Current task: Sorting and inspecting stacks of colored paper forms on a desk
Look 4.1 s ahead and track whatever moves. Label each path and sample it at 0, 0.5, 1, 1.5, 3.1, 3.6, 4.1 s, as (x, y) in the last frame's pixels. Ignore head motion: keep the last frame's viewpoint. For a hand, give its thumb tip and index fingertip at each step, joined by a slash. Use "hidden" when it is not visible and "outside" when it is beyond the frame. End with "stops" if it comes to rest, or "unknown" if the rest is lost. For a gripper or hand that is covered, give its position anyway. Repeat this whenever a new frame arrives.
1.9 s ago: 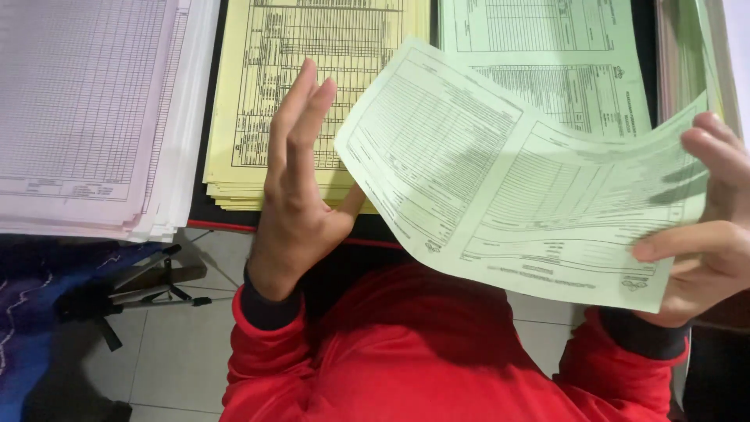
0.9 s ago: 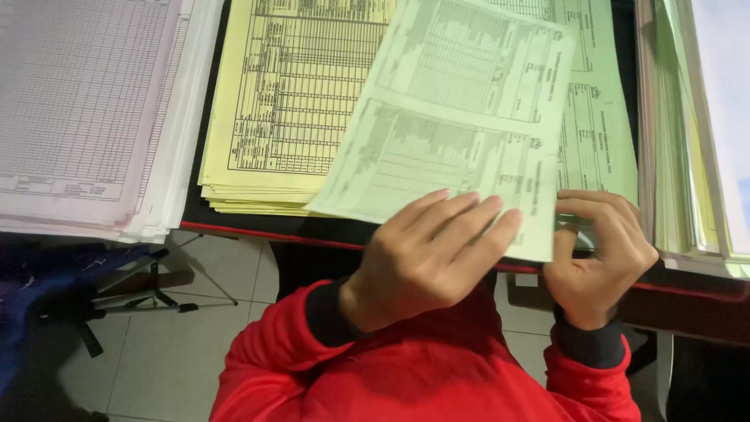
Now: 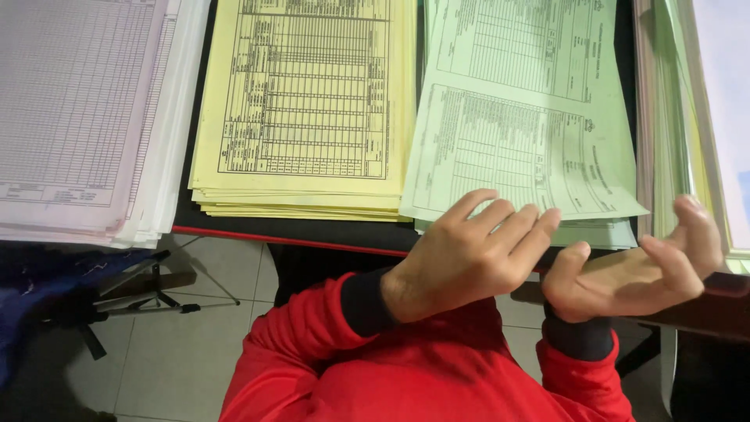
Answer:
green checklist form: (521, 100) (528, 87) (524, 84) (523, 85) (452, 111) stops
blank pink sheet: (727, 88) (727, 88) (727, 88) (727, 88) hidden hidden (611, 73)
left hand: (546, 227)/(549, 213) (470, 210)/(485, 198) (467, 215)/(463, 180) (453, 214)/(456, 193) (464, 209)/(456, 180) (464, 214)/(452, 183) (443, 190)/(459, 162)
right hand: (595, 238)/(651, 245) (601, 211)/(576, 213) (553, 214)/(548, 202) (568, 210)/(544, 196) unknown

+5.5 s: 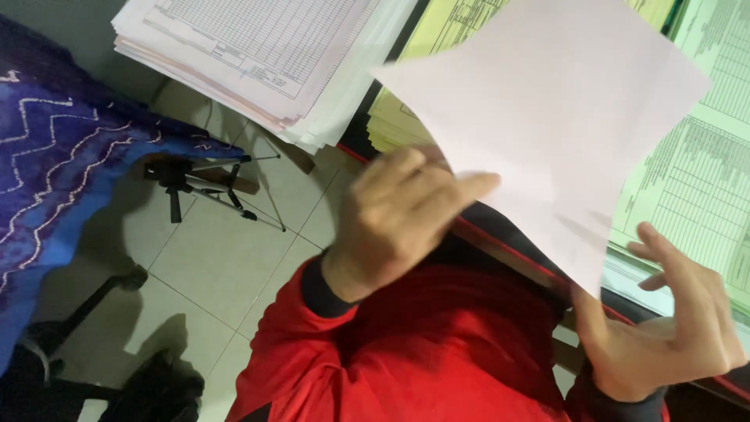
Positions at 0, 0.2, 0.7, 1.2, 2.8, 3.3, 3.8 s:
blank pink sheet: (557, 123) (410, 69) (276, 17) (257, 9) outside stops
left hand: (477, 190)/(483, 177) (325, 123)/(331, 118) (186, 75)/(193, 59) (190, 50)/(189, 42) (568, 196)/(567, 165) (571, 198)/(568, 165) (647, 234)/(701, 252)
right hand: (601, 255)/(648, 234) (615, 251)/(663, 230) (611, 247)/(644, 226) (613, 248)/(641, 225) unknown

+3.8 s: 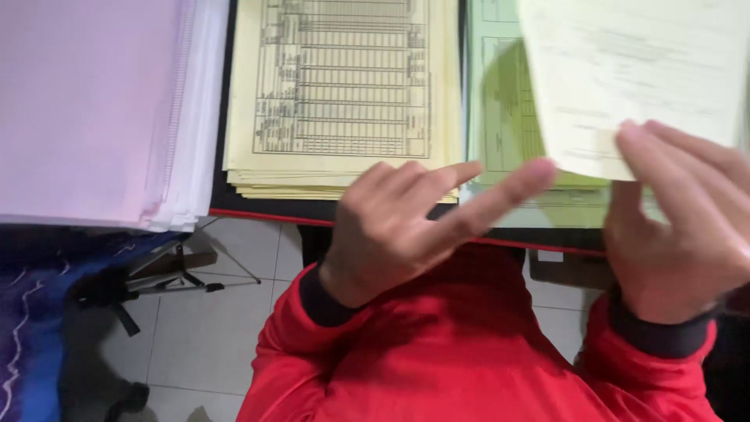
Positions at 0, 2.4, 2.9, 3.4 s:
yellow form with boxes: (639, 64) (337, 62) stops
left hand: (493, 174)/(512, 185) (392, 144)/(386, 123) (391, 145)/(385, 126) (409, 164)/(332, 80)

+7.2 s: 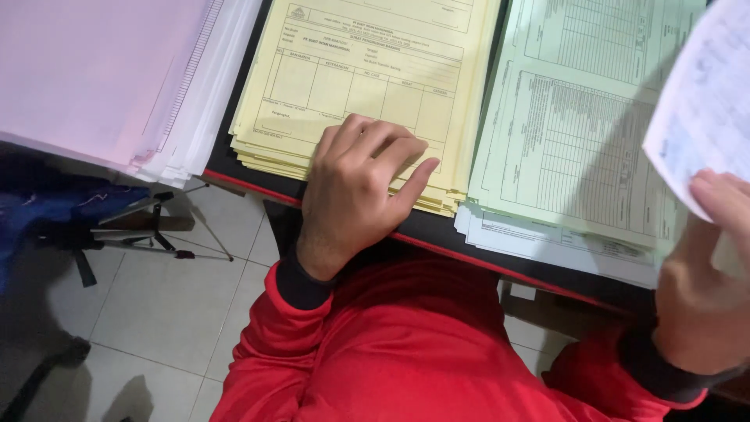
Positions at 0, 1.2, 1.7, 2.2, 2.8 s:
lilac form with blue table: (709, 100) (409, 103) (56, 114) (20, 84) outside
left hand: (437, 161)/(421, 154) (372, 163)/(363, 178) (41, 126)/(50, 146) outside outside/(4, 93)
right hand: (707, 180)/(679, 189) (479, 210)/(466, 201) (451, 208)/(464, 184) (449, 200)/(455, 174) (456, 194)/(464, 171)

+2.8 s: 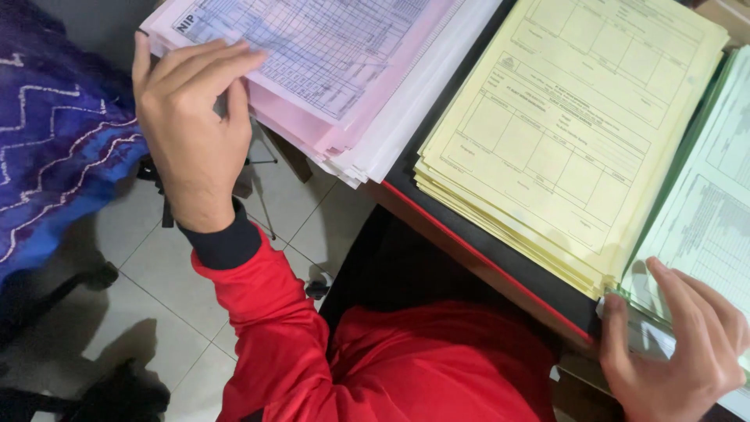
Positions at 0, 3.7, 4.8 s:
lilac form with blue table: (311, 41) (466, 82) (466, 82)
yellow checklist form: hidden outside (578, 166)
left hand: (228, 69)/(266, 62) (614, 243)/(637, 207) (433, 162)/(469, 169)
right hand: (623, 282)/(652, 266) outside (627, 265)/(631, 278)

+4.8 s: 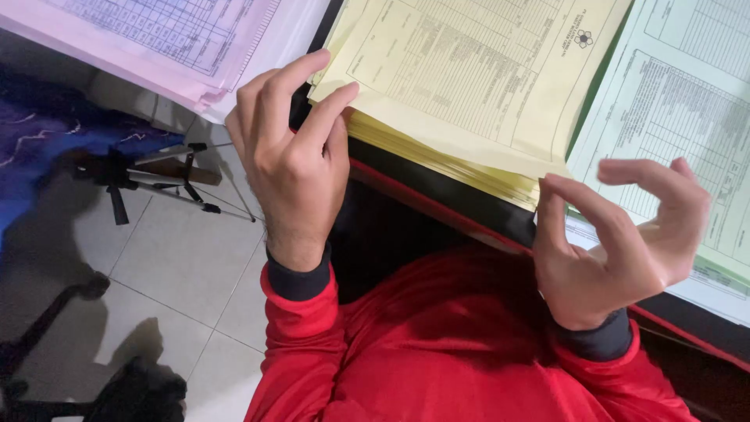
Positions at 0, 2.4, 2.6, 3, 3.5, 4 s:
yellow checklist form: (469, 59) (495, 36) stops
green checklist form: hidden hidden hidden (596, 150) (633, 121) (723, 127)
left hand: (321, 91)/(355, 90) (473, 120)/(480, 103) (476, 124)/(485, 95) (478, 120)/outside (540, 215)/(544, 198) (593, 207)/(606, 212)

